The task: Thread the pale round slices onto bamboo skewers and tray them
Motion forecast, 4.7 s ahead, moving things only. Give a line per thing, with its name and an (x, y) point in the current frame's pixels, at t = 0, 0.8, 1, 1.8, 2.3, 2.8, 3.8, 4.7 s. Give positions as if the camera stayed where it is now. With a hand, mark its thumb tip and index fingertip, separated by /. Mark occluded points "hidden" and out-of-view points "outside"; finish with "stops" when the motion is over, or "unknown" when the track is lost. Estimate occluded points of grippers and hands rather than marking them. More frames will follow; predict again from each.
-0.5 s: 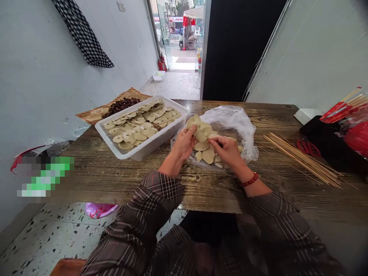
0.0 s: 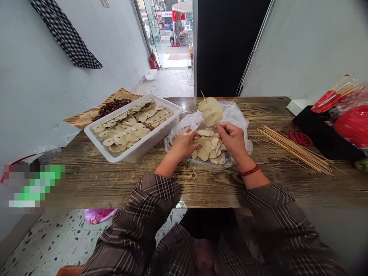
bamboo skewer loaded with pale slices: (210, 111) (208, 113) (209, 113) (201, 128) (202, 135) stops
left hand: (199, 144)/(199, 139) (195, 143)/(197, 143) (196, 141)/(196, 143) (181, 122)/(180, 120) (177, 121)/(175, 119) (178, 121)/(176, 121) (177, 122)/(176, 121) (181, 123)/(178, 122)
right hand: (218, 127)/(214, 129) (216, 128)/(212, 131) (216, 128)/(212, 131) (215, 139)/(212, 142) (215, 144)/(214, 147) stops

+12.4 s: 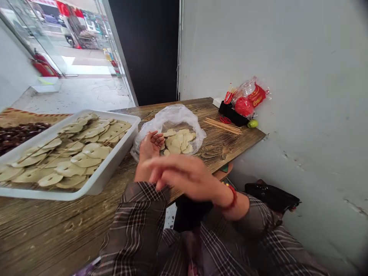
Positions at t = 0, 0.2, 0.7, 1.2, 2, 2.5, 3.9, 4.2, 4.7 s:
thin bamboo skewer: hidden hidden hidden hidden (217, 133) (216, 134) (217, 134) (223, 125) (214, 111)
left hand: (151, 132)/(157, 132) (153, 131)/(159, 131) (155, 130)/(161, 131) (159, 131)/(164, 132) (159, 132)/(164, 132) (166, 132)/(166, 134) (167, 132)/(168, 134) (167, 132)/(168, 133) (166, 138)/(166, 137)

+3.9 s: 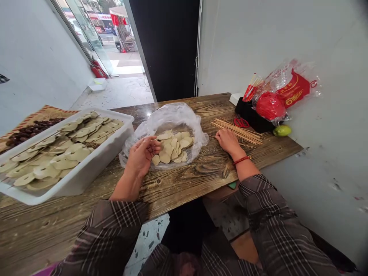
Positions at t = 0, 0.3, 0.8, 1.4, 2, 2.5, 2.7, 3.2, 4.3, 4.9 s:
thin bamboo skewer: (225, 140) (233, 129) (214, 114) (186, 136) (188, 138) (174, 135) (170, 138) (163, 148) stops
pale oval slice: hidden hidden hidden hidden hidden (157, 143) (154, 142) (147, 141) stops
left hand: (152, 138)/(156, 139) (152, 138)/(156, 138) (155, 143)/(157, 141) (163, 142)/(167, 138) (161, 136)/(164, 136) (158, 140)/(158, 138) (155, 141)/(152, 139) (146, 139)/(143, 135) (150, 140)/(148, 139) (145, 138)/(144, 138)
right hand: (217, 136)/(217, 138) (229, 126)/(227, 126) (211, 114)/(207, 112) (179, 124)/(182, 128) (178, 124)/(181, 128) (173, 132)/(172, 136) (170, 138)/(167, 141) (167, 150)/(162, 151) stops

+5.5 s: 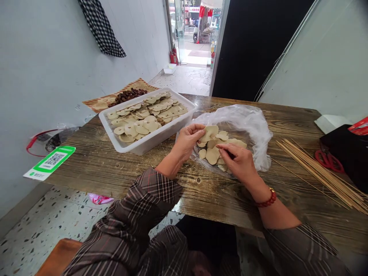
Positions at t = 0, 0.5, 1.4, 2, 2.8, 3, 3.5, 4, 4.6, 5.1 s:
thin bamboo skewer: (217, 146) (218, 146) (218, 144) (227, 136) (225, 138) (219, 144) (217, 146) stops
pale oval slice: (209, 133) (210, 134) (213, 134) (224, 131) (222, 133) (216, 139) (213, 142) stops
pale round slice: hidden hidden hidden hidden (202, 129) (199, 126) (196, 122) (200, 124) (199, 126) (203, 130)
left hand: (209, 132)/(207, 131) (210, 133)/(205, 133) (214, 133)/(210, 139) (206, 147)/(204, 140) (200, 125)/(199, 125) (198, 123)/(195, 123) (196, 122)/(192, 120) (201, 126)/(198, 125) (197, 123)/(194, 123) (202, 126)/(198, 127)
right hand: (220, 150)/(214, 148) (220, 149)/(215, 151) (221, 148)/(215, 147) (230, 142)/(225, 139) (229, 144)/(223, 142) (223, 148)/(217, 147) (220, 150)/(214, 150) stops

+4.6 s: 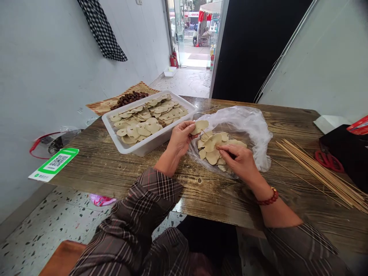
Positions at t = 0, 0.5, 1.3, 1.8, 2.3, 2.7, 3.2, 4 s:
thin bamboo skewer: (217, 146) (216, 146) (219, 145) (217, 147) (216, 146) (215, 145) (229, 137) (228, 138)
pale oval slice: (213, 143) (213, 142) (215, 141) (211, 139) (211, 139) (211, 139) (226, 130) (224, 131)
pale round slice: (200, 127) (203, 131) (208, 132) (204, 128) (206, 130) (206, 132) (223, 120) (222, 121)
left hand: (198, 124)/(194, 124) (203, 127)/(198, 128) (208, 132)/(204, 131) (206, 129)/(204, 128) (209, 132)/(207, 131) (209, 131)/(206, 131) (213, 147)/(215, 146) (210, 153)/(213, 153)
right hand: (220, 151)/(214, 150) (220, 151)/(214, 150) (222, 150)/(217, 149) (219, 151)/(215, 151) (220, 150)/(215, 151) (220, 150)/(214, 150) (232, 141)/(227, 140) (231, 142)/(225, 141)

